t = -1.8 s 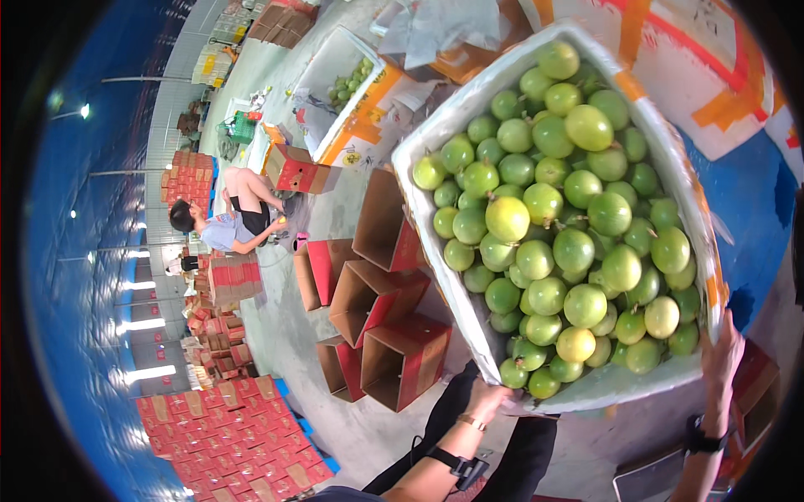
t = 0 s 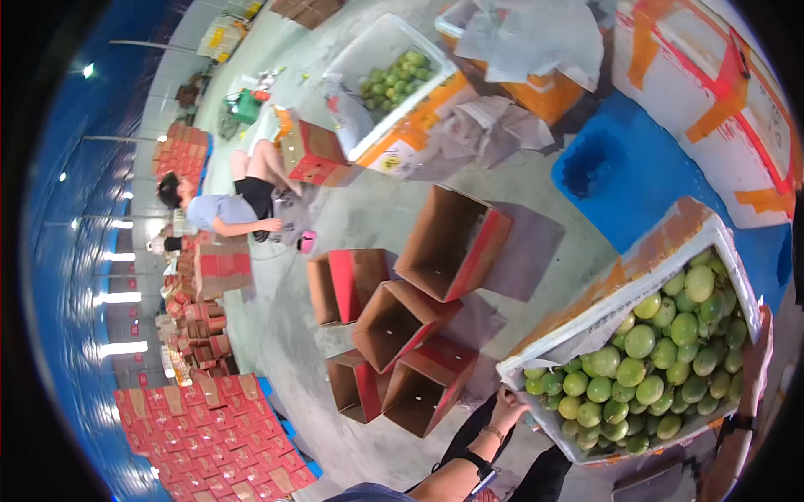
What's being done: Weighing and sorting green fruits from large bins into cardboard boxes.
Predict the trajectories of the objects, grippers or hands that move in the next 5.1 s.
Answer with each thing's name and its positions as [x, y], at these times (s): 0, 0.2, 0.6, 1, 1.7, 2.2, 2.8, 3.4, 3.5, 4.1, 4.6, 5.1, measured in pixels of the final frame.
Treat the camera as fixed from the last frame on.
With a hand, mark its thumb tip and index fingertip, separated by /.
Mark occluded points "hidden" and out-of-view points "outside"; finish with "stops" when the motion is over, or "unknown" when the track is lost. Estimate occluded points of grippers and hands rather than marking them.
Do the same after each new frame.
white foam bin of green fruit: [641, 351] [651, 347] [645, 336] [678, 367] [668, 390] stops
red and brown cardboard box: [428, 387] [428, 387] [428, 387] [428, 387] [428, 387] [428, 387] [428, 387] [428, 387] [416, 381] [486, 456] [548, 481] [556, 476]
red and brown cardboard box: [354, 385] [354, 385] [354, 385] [354, 385] [354, 385] [354, 385] [354, 385] [354, 385] [354, 385] [354, 385] [469, 446] [522, 452]
left hand: [530, 402]/[511, 380] [534, 415]/[528, 395] [531, 389]/[532, 388] [556, 418]/[553, 413] [521, 483]/[523, 478] outside [464, 492]/[487, 491] [496, 432]/[495, 426] [451, 404]/[440, 397] [385, 407]/[374, 399] [454, 459]/[455, 452] [480, 461]/[485, 461]
right hand: [754, 333]/[766, 309] [755, 335]/[763, 314] [744, 334]/[745, 327] [760, 377]/[764, 366] outside outside outside outside outside [489, 476]/[494, 477] [519, 480]/[524, 480] [513, 491]/[517, 485]

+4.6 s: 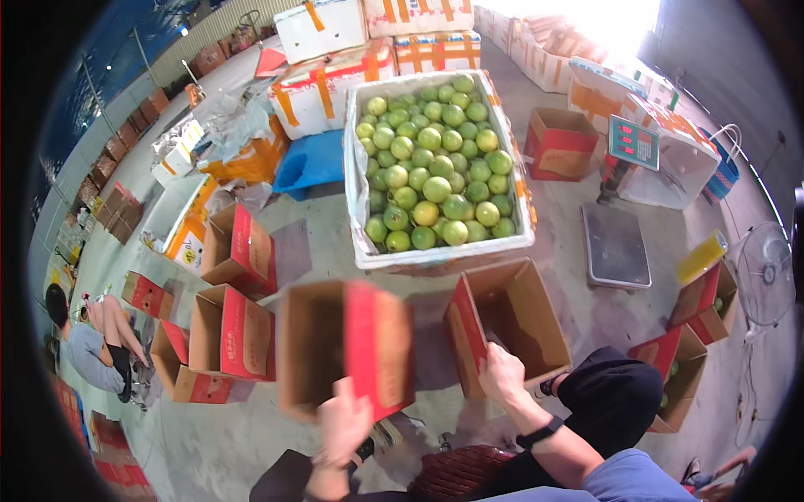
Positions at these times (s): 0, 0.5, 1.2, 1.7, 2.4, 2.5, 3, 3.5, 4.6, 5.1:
red and brown cardboard box: [506, 326] [508, 320] [504, 293] [499, 282] stops
red and brown cardboard box: [345, 351] [426, 332] [422, 282] [414, 296] stops
digital platform scale: [616, 245] [616, 245] [616, 245] [616, 245] [608, 260] [608, 253] [598, 233] stops
bunch of green fruits: hidden hidden hidden hidden hidden hidden [433, 198] [435, 195] [437, 201] [442, 212]
left hand: [365, 401]/[353, 388] [420, 401]/[422, 394] [413, 329]/[416, 316] [439, 322]/[433, 303] [399, 235]/[391, 232] [385, 208]/[377, 204] [394, 143]/[378, 133] [389, 142]/[373, 136] [399, 164]/[388, 157] [397, 172]/[419, 169]
right hand: [480, 359]/[487, 355] [513, 387]/[506, 381] [507, 320]/[490, 305] [605, 285]/[606, 295] [596, 301]/[589, 305] [594, 291]/[595, 289] [495, 176]/[488, 154] [483, 158]/[486, 164] [485, 154]/[463, 158] [492, 159]/[468, 166]

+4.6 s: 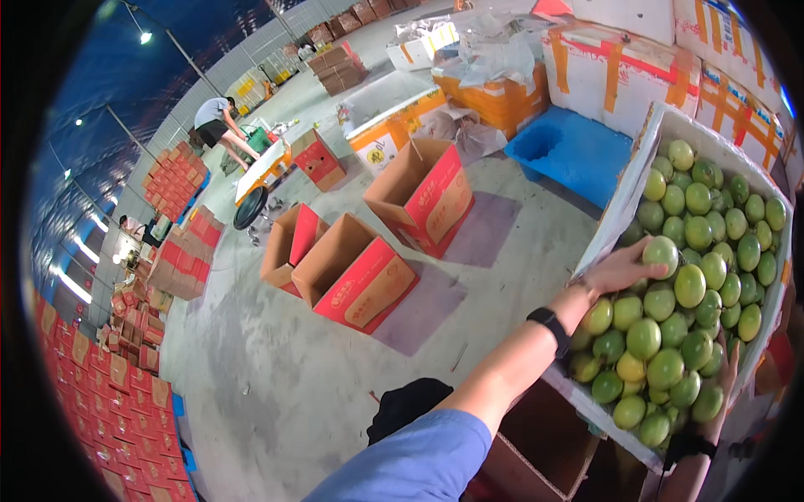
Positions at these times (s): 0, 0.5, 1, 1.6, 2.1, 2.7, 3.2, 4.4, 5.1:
bunch of green fruits: [660, 345] [653, 361] [610, 415] hidden hidden hidden hidden hidden hidden
left hand: [666, 275]/[659, 238] [658, 291]/[679, 295] [649, 382]/[679, 367] [640, 346]/[653, 302] [652, 332]/[646, 296] [649, 324]/[643, 312] [657, 342]/[659, 352] [623, 277]/[605, 280] [637, 302]/[636, 331]
right hand: [738, 340]/[720, 319] [737, 352]/[716, 329] [657, 446]/[640, 413] [661, 441]/[673, 415] [696, 377]/[703, 366] [691, 387]/[682, 373] [690, 389]/[668, 367] [680, 369]/[665, 371] [670, 368]/[646, 372]

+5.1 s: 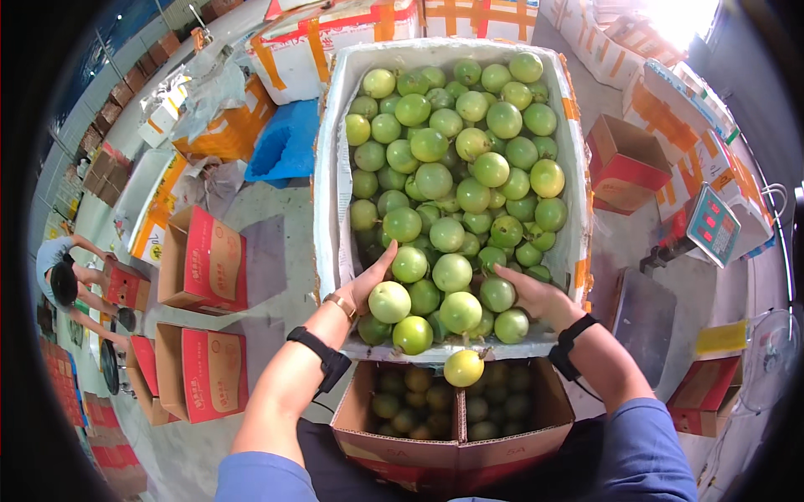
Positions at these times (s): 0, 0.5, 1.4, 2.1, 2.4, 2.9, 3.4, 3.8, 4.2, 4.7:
red and brown cardboard box: [398, 420] [398, 420] [398, 420] [398, 420] [398, 420] [408, 450] [419, 459] [400, 485] [397, 468] [397, 468]
bunch of green fruits: [442, 301] [455, 402] hidden hidden hidden hidden hidden hidden hidden hidden
round yellow fruit: [444, 282] [444, 282] [444, 282] [558, 326] [564, 354] [600, 394] [677, 409] [611, 424] [668, 320] hidden
handful of green fruits: hidden hidden [407, 311] [423, 292] [422, 305] hidden hidden hidden hidden hidden
left hand: [399, 242]/[428, 260] [446, 376]/[459, 379] [423, 311]/[403, 271] [437, 312]/[420, 274] [432, 327]/[414, 283] [498, 454]/[492, 415] outside/[462, 496] outside outside outside
right hand: [493, 266]/[475, 282] [516, 382]/[492, 376] [515, 298]/[509, 275] [559, 350]/[545, 290] [591, 314]/[540, 311] [569, 390]/[583, 316] [682, 381]/[667, 366] [629, 412]/[615, 397] [673, 295]/[654, 289] [523, 426]/[520, 394]

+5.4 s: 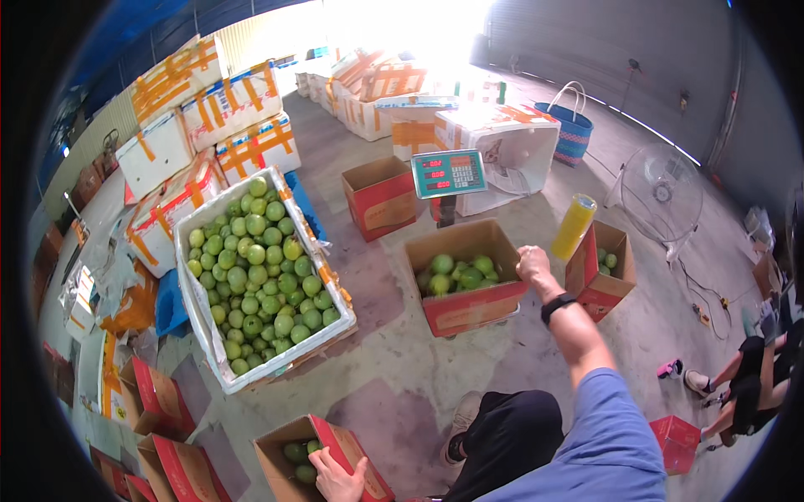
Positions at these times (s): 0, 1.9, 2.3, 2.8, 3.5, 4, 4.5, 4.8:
red and brown cardboard box: [314, 464] [349, 396] stops
pair of green and yellow fruits: hidden [289, 276] [478, 232] hidden hidden hidden hidden hidden
round green fruit: hidden [269, 300] [298, 248] hidden hidden hidden hidden hidden
round green fruit: hidden hidden hidden hidden hidden [343, 260] [474, 248] [474, 248]
round pale green fruit: hidden hidden hidden hidden hidden hidden [332, 263] [409, 251]
left hand: [364, 459]/[326, 446] [275, 312]/[270, 293] [311, 265]/[312, 254] [348, 290]/[340, 266] [290, 347]/[283, 324] [351, 276]/[344, 241] [342, 260]/[338, 246] [415, 266]/[417, 246]
right hand: [519, 264]/[519, 260] [289, 288]/[288, 260] [460, 235]/[477, 212] [531, 292]/[533, 276] [517, 286]/[518, 277] [532, 318]/[532, 312] [555, 367]/[556, 362] [544, 296]/[544, 290]

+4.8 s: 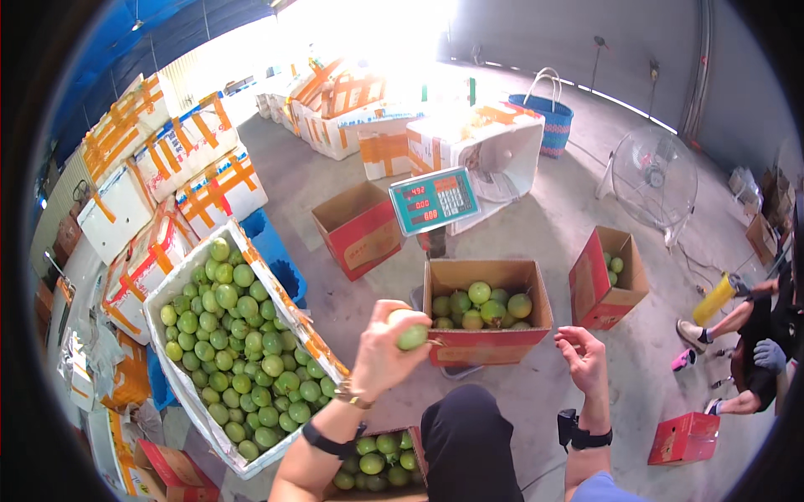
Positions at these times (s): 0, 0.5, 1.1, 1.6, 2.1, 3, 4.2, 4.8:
red and brown cardboard box: [486, 311] [487, 312] [635, 444] stops
red and brown cardboard box: [377, 464] [377, 464] [377, 464] [377, 464] [384, 467] [474, 310] [479, 313] [479, 313]
round pale green fruit: [408, 330] [270, 406] [336, 466] hidden hidden hidden hidden hidden
handful of green fruits: hidden hidden hidden [274, 397] [334, 455] hidden hidden hidden
left hand: [419, 346]/[417, 324] [290, 410]/[279, 394] [351, 470]/[335, 456] [287, 397]/[264, 382] [329, 462]/[311, 431] [332, 393]/[325, 382] [444, 300]/[435, 291] [283, 437]/[266, 428]
right hand: [565, 343]/[565, 335] [549, 304]/[559, 302] [647, 453]/[650, 455] [437, 461]/[443, 436] [430, 456]/[447, 450] [535, 285]/[544, 271] [487, 310]/[507, 276] [566, 366]/[571, 346]

